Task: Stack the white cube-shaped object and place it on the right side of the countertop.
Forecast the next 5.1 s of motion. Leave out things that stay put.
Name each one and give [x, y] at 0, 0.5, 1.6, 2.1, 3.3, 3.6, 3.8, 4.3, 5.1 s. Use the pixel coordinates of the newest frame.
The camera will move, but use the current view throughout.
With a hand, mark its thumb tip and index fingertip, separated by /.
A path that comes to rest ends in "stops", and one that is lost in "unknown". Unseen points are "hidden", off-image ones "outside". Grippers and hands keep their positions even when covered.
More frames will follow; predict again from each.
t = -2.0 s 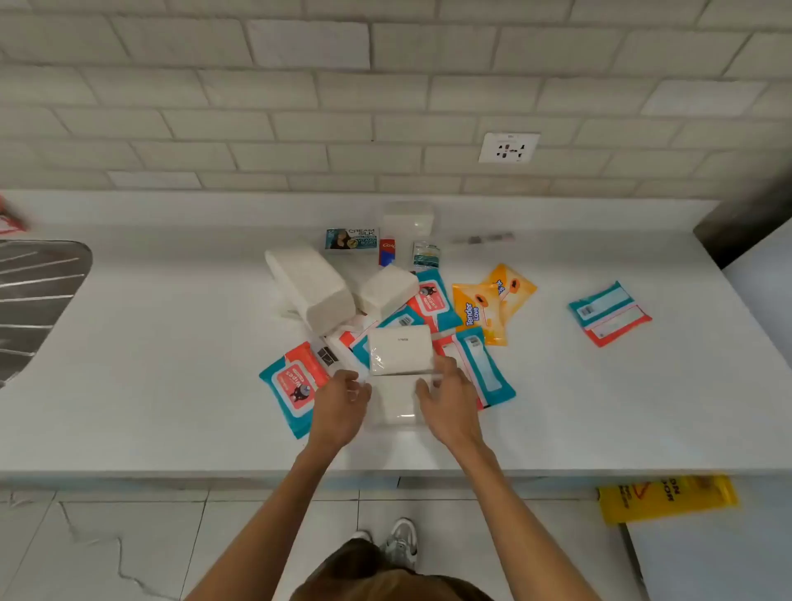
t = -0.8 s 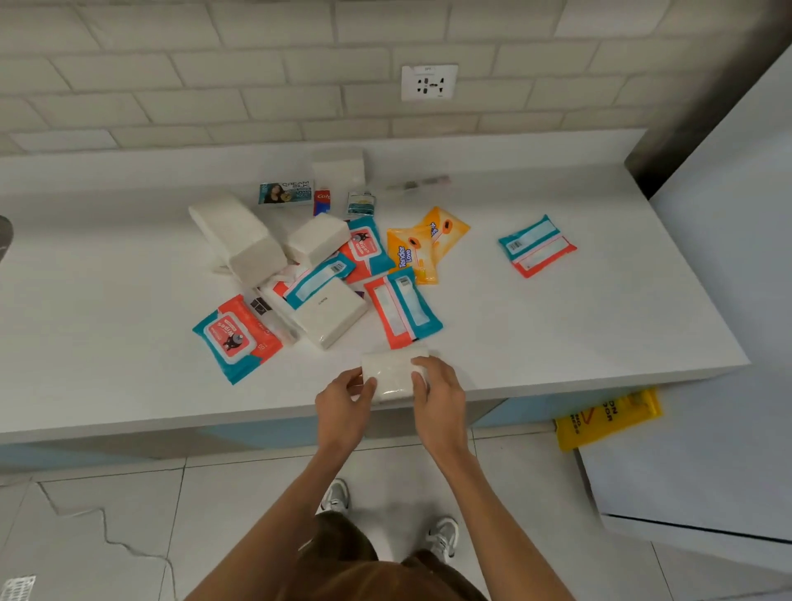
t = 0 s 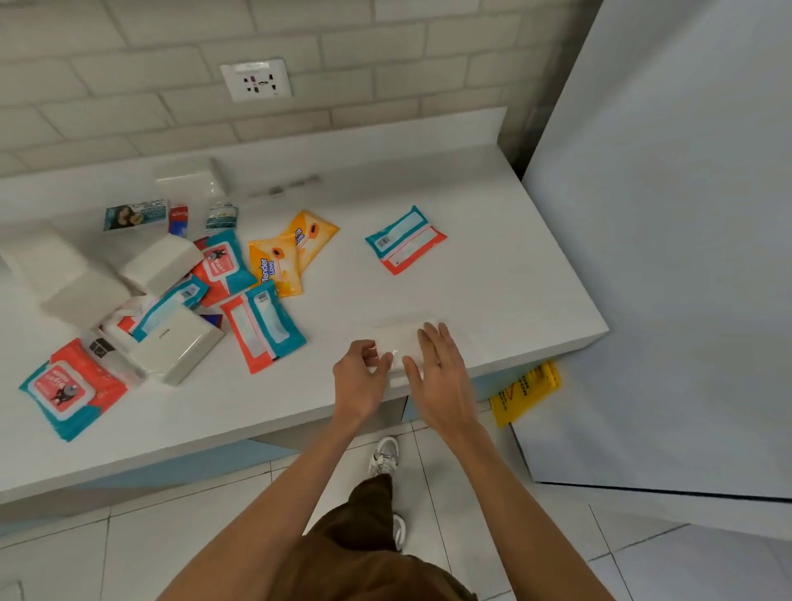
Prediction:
small white tissue pack: [402, 343] [469, 301] [488, 206] [482, 180] [480, 153] stops
left hand: [390, 353]/[374, 343] [452, 304]/[445, 284] [475, 218]/[458, 195] [474, 203]/[453, 183] [473, 204]/[453, 184] [473, 204]/[453, 183] [472, 203]/[452, 183] [428, 193]/[407, 178] [187, 334]/[159, 325]
right hand: [410, 356]/[425, 333] [469, 316]/[474, 291] [495, 219]/[497, 197] [487, 191]/[489, 172] [484, 161]/[483, 144] [484, 160]/[482, 143] [484, 156]/[482, 136] [455, 165]/[455, 143] [233, 303]/[235, 278]

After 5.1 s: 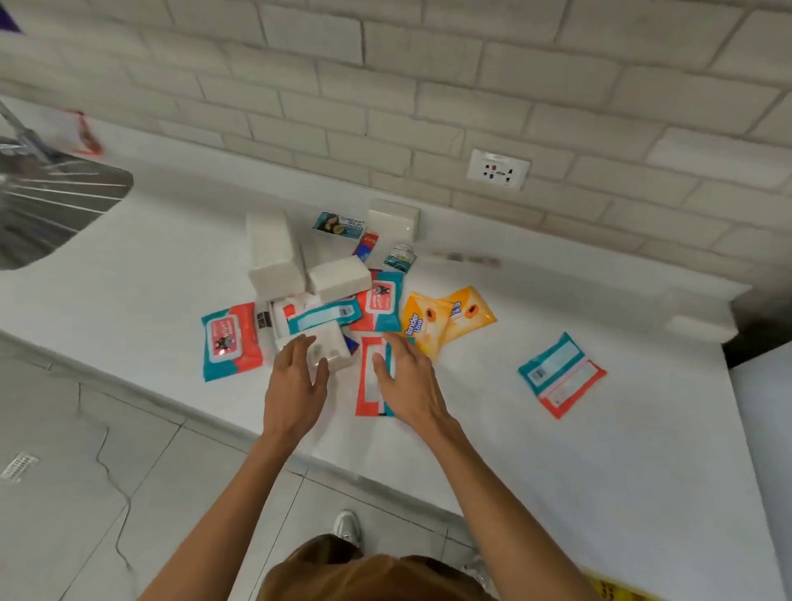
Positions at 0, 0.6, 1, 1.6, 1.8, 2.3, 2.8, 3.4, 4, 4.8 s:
small white tissue pack: [325, 346] [307, 351] [312, 371] [308, 368] [307, 379] [329, 436] [429, 501] [531, 496] [615, 480] [709, 406]
left hand: [328, 360]/[313, 339] [293, 375]/[280, 354] [285, 378]/[277, 366] [279, 376]/[272, 360] [278, 385]/[274, 377] [300, 443]/[297, 436] [398, 504]/[393, 525] [506, 517]/[507, 473] [579, 496]/[591, 465] [683, 431]/[681, 397]
right hand: [377, 355]/[389, 330] [315, 360]/[334, 333] [307, 398]/[329, 353] [320, 370]/[338, 354] [321, 379]/[339, 362] [353, 442]/[358, 416] [456, 513]/[459, 484] [539, 528]/[547, 502] [607, 510]/[622, 485] [695, 432]/[703, 412]

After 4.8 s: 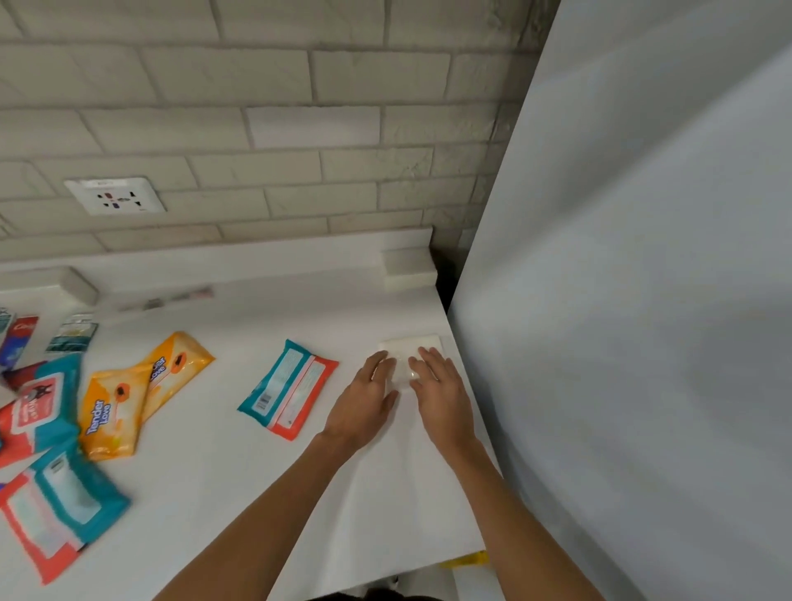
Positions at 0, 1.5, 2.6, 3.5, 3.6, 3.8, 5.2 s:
small white tissue pack: [411, 357] [414, 293] stops
left hand: [398, 391]/[391, 359] [405, 335]/[398, 300] [370, 330]/[366, 305] [7, 518]/outside outside outside outside
right hand: [418, 381]/[417, 361] [418, 315]/[421, 295] [402, 317]/[411, 288] [96, 472]/[122, 428] [43, 492]/[75, 445] outside/[18, 437] outside/[16, 392]

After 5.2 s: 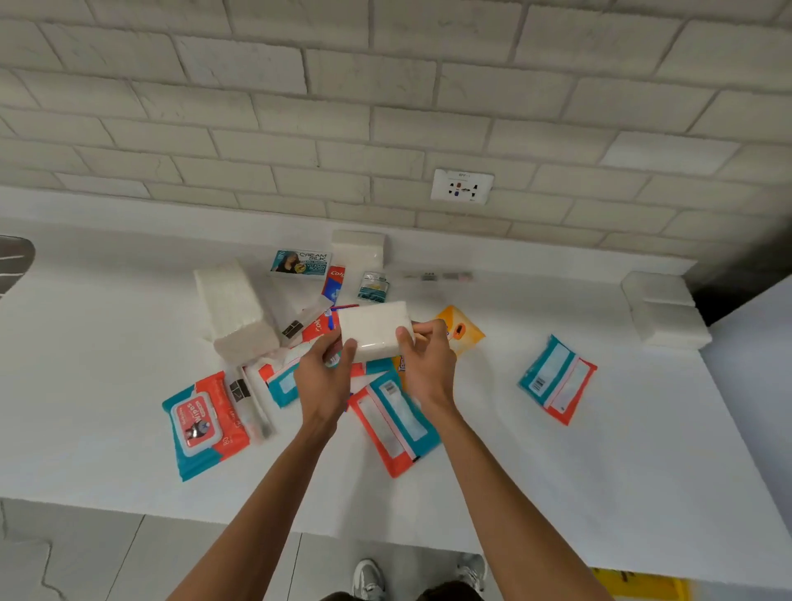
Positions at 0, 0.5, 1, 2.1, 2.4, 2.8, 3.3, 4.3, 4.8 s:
small white tissue pack: [375, 330] [495, 337] [609, 339] [670, 283] stops
left hand: [350, 342]/[333, 330] [483, 344]/[467, 328] [618, 346]/[597, 330] [673, 305]/[654, 274] [667, 300]/[654, 272] [674, 299]/[656, 272] [664, 294]/[644, 269] [424, 331]/[415, 317] [342, 273]/[335, 257]
right hand: [402, 328]/[415, 329] [541, 346]/[546, 337] [670, 347]/[671, 337] [714, 287]/[714, 276] [713, 289]/[711, 280] [713, 289]/[706, 282] [731, 280]/[729, 270] [500, 327]/[494, 315] [392, 277]/[397, 267]

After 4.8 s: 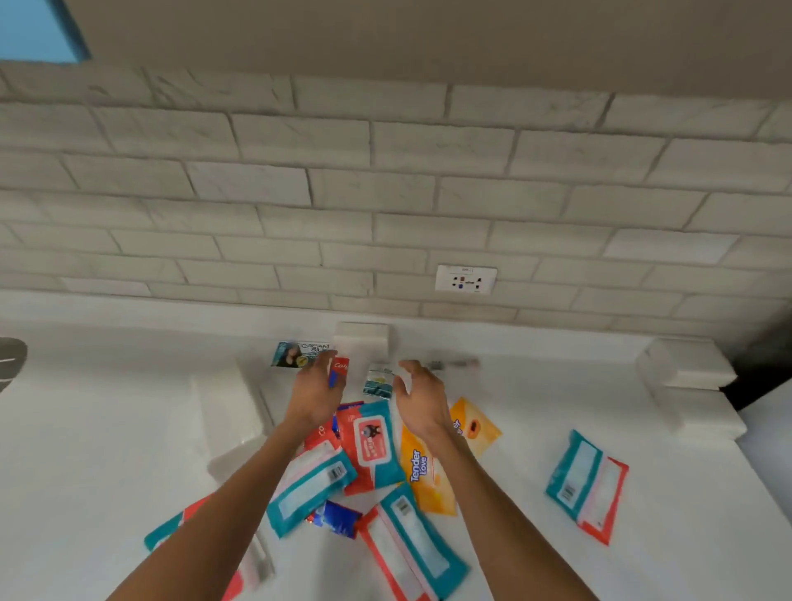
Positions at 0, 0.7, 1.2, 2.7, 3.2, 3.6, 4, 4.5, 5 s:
small white tissue pack: [361, 340] [363, 338] [368, 338] [631, 429] [696, 410] [698, 397] [686, 400] stops
left hand: [343, 374]/[336, 356] [343, 340]/[342, 334] [345, 343]/[335, 331] [653, 449]/[634, 419] [731, 432]/[695, 401] [735, 414]/[694, 388] [726, 417]/[689, 396] [716, 420]/[684, 402] [717, 418]/[691, 404]
right hand: [396, 377]/[401, 363] [375, 340]/[384, 337] [380, 338]/[389, 339] [706, 452]/[717, 430] [780, 429]/[783, 422] [773, 411]/[776, 403] [752, 415]/[760, 403] [751, 429]/[759, 412] [752, 423]/[753, 409]

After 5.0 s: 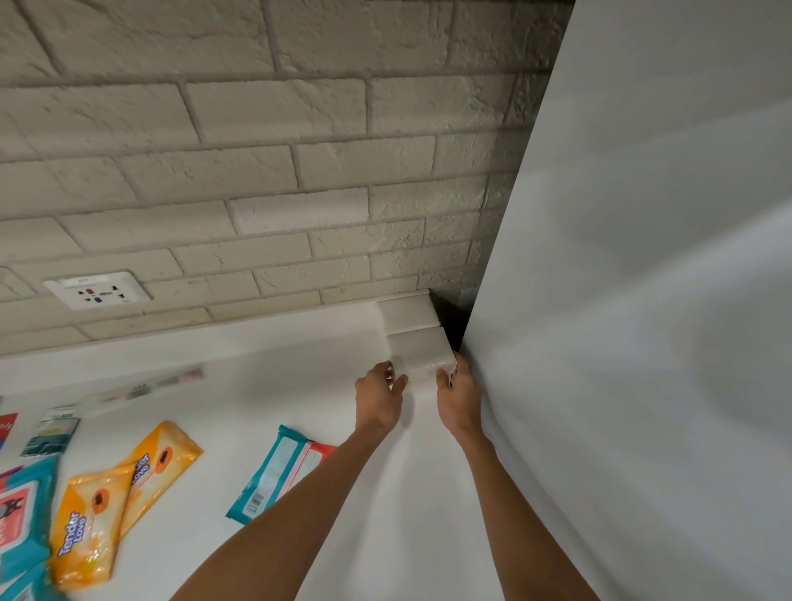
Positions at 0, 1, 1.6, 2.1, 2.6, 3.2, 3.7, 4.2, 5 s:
large white tissue pack: outside outside outside outside outside outside [9, 475] [202, 444] [373, 455]
left hand: [404, 376]/[393, 365] [266, 424]/[248, 395] outside outside outside outside outside [42, 538]/[65, 510] [340, 522]/[328, 484]
right hand: [440, 370]/[446, 355] [344, 407]/[357, 375] outside outside outside outside outside [80, 531]/[144, 480] [369, 498]/[380, 480]

